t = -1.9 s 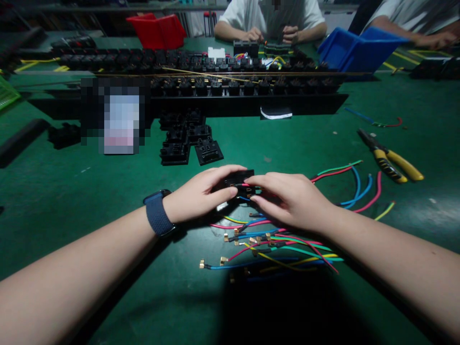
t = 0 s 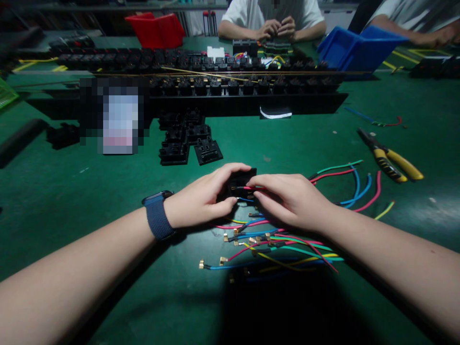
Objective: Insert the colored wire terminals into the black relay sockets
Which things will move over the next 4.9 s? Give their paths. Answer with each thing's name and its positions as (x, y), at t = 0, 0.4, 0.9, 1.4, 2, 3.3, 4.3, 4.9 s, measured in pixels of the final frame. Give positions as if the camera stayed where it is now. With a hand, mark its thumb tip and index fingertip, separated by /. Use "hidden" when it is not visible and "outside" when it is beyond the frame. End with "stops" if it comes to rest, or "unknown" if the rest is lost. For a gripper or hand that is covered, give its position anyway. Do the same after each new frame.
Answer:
left hand: (237, 202)/(251, 170) (239, 204)/(253, 172) (240, 204)/(254, 172) (239, 204)/(252, 171) (239, 203)/(252, 170) (242, 197)/(252, 174) stops
right hand: (258, 198)/(247, 190) (257, 197)/(251, 194) (258, 200)/(251, 194) (256, 202)/(251, 194) (258, 192)/(251, 188) (257, 195)/(249, 182) stops

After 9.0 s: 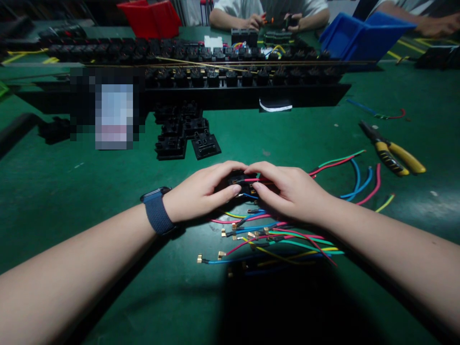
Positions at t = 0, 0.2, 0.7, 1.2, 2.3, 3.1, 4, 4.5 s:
black relay socket with colored wires attached: (244, 182) (245, 182) (244, 182) (244, 182) (245, 185) (259, 162) (277, 130) (277, 130)
black relay socket: (206, 146) (206, 146) (206, 146) (206, 146) (206, 146) (206, 146) (207, 146) (243, 178)
left hand: (243, 190)/(251, 172) (242, 190)/(251, 173) (243, 190)/(251, 172) (242, 190)/(250, 172) (246, 197)/(246, 172) (234, 177)/(236, 156) (218, 165)/(213, 139) (237, 183)/(238, 157)
right hand: (254, 188)/(244, 176) (255, 187)/(245, 175) (255, 187)/(245, 175) (255, 188)/(245, 176) (256, 184)/(250, 174) (270, 167)/(267, 154) (259, 209)/(263, 210) (254, 204)/(263, 206)

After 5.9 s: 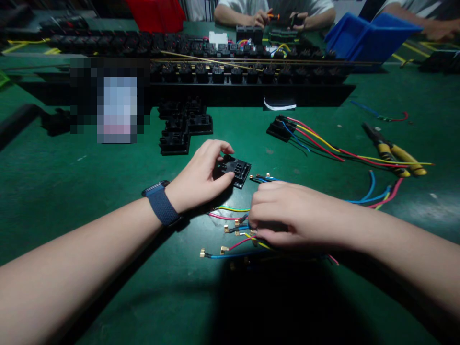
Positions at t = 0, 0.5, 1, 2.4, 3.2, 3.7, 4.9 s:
black relay socket: (234, 171) (235, 172) (235, 171) (238, 179) (245, 182) (249, 188) (250, 189)
red wire with brass terminal: (244, 241) (250, 236) (248, 241) (260, 173) (283, 177) (290, 171) (285, 171)
left hand: (231, 174)/(233, 156) (232, 174)/(236, 159) (232, 174)/(236, 159) (239, 178)/(238, 168) (240, 185)/(244, 175) (238, 189)/(246, 174) (243, 188)/(244, 182)
right hand: (258, 232)/(260, 231) (257, 229)/(264, 235) (258, 243)/(260, 241) (269, 181)/(262, 181) (260, 183)/(257, 183) (266, 177)/(265, 176) (262, 181)/(261, 178)

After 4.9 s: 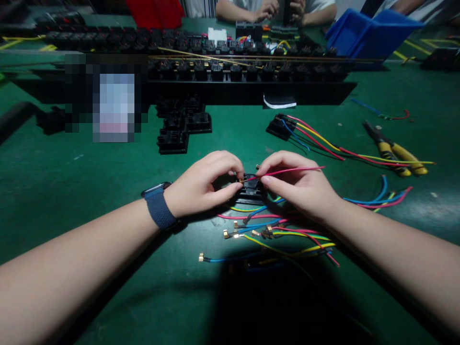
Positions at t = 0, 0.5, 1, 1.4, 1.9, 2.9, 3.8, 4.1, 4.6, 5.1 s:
right hand: (261, 180)/(260, 178) (260, 178)/(260, 178) (260, 181)/(259, 180) (260, 181)/(258, 181) (260, 183)/(258, 181) (258, 182)/(253, 182) stops

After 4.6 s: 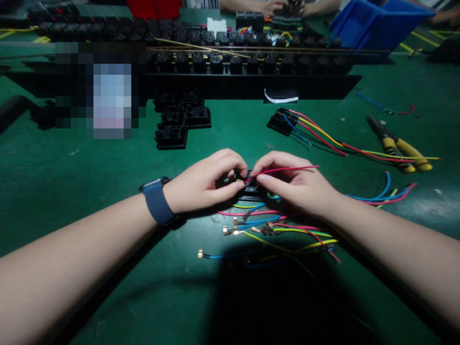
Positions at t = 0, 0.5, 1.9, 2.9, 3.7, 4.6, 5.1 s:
red wire with brass terminal: (282, 170) (282, 169) (283, 168) (284, 169) (283, 169) (291, 173) (291, 175)

